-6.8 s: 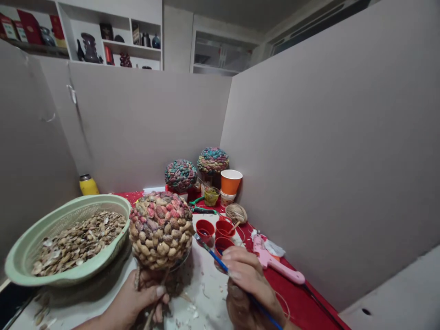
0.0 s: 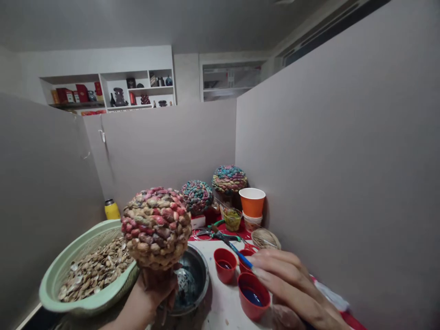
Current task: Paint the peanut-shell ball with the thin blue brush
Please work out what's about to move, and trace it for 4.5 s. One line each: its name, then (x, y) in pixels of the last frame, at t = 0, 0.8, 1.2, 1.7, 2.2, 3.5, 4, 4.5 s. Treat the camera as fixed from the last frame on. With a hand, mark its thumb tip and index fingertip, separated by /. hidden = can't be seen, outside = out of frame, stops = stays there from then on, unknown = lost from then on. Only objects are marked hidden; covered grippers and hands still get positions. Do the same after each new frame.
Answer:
peanut-shell ball, partly painted red: (156, 228) (165, 247) (171, 258) (170, 258) (173, 260) stops
thin blue paintbrush: (249, 264) (270, 297) (259, 260) (288, 241) (286, 254) (266, 254) (275, 255) hidden
right hand: (272, 304)/(252, 275) (239, 282)/(233, 277) (237, 251)/(231, 255) (263, 236)/(262, 240) (272, 253)/(268, 255) (255, 256)/(254, 259) (257, 249)/(266, 256) unknown

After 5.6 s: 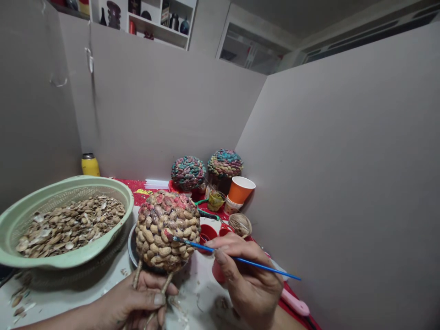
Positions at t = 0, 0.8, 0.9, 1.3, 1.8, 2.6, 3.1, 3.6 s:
thin blue paintbrush: (232, 258) (205, 271) (206, 273) (212, 272) (220, 271) (230, 275) (228, 275) (240, 279)
right hand: (216, 248)/(217, 256) (217, 286)/(204, 285) (221, 291)/(208, 288) (216, 279)/(208, 276) (220, 275)/(218, 274) (221, 267)/(216, 265) (218, 271)/(215, 268) (225, 267)/(226, 269)

